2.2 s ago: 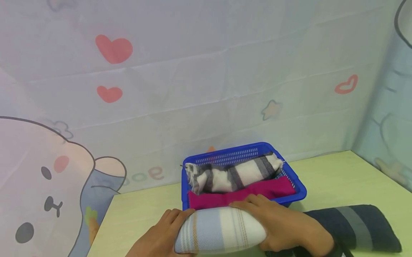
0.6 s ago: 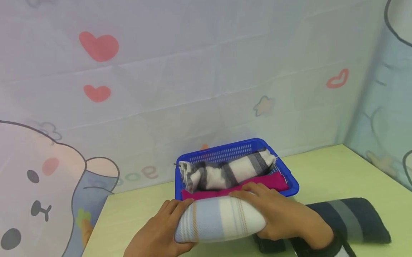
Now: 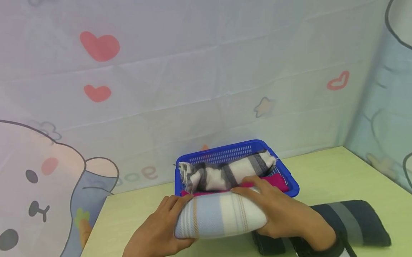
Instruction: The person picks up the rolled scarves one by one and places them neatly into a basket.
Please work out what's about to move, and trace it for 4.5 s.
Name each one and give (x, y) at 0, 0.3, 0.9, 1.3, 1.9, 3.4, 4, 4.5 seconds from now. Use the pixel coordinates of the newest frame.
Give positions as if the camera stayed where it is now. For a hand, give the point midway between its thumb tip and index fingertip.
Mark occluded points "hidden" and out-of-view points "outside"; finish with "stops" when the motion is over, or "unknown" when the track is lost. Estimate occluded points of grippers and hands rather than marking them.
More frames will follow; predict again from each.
light blue and white plaid rolled scarf: (221, 215) (222, 212) (224, 207) (224, 205) (222, 201) (226, 191) (225, 184) (226, 180)
left hand: (200, 210) (201, 207) (202, 204) (203, 202) (202, 197) (203, 190) (202, 185) (203, 182)
right hand: (245, 203) (246, 200) (249, 196) (250, 194) (249, 190) (255, 180) (254, 176) (255, 172)

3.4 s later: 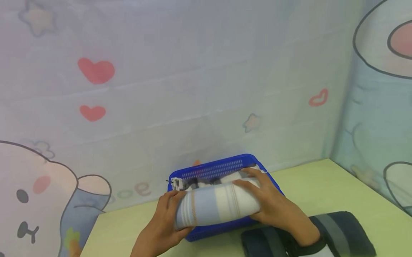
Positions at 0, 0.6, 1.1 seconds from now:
light blue and white plaid rolled scarf: (218, 203) (216, 197) (217, 193)
left hand: (195, 203) (194, 199) (195, 195)

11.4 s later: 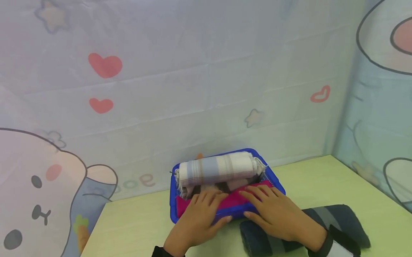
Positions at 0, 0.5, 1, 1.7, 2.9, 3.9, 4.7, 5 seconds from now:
left hand: (233, 199) (237, 205) (245, 213) (253, 220) (267, 224) stops
right hand: (244, 197) (249, 202) (255, 206) (266, 210) (281, 212) (280, 213) (290, 223) (297, 223)

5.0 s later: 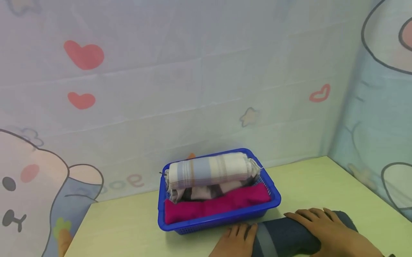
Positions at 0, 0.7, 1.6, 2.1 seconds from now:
right hand: (292, 229) (295, 227) (302, 226) unknown

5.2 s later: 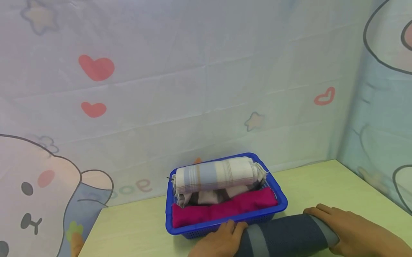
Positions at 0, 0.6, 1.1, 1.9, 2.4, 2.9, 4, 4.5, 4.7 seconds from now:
navy rolled scarf with grey stripes: (285, 236) (279, 234) (271, 230) (253, 225) (244, 221) (235, 215) (226, 208) stops
left hand: (250, 234) (245, 234) (240, 230) (219, 224) (211, 221) (203, 215) (195, 207) (193, 205) (193, 205)
right hand: (312, 223) (306, 220) (301, 215) (285, 206) (275, 203) (267, 197) (256, 191) stops

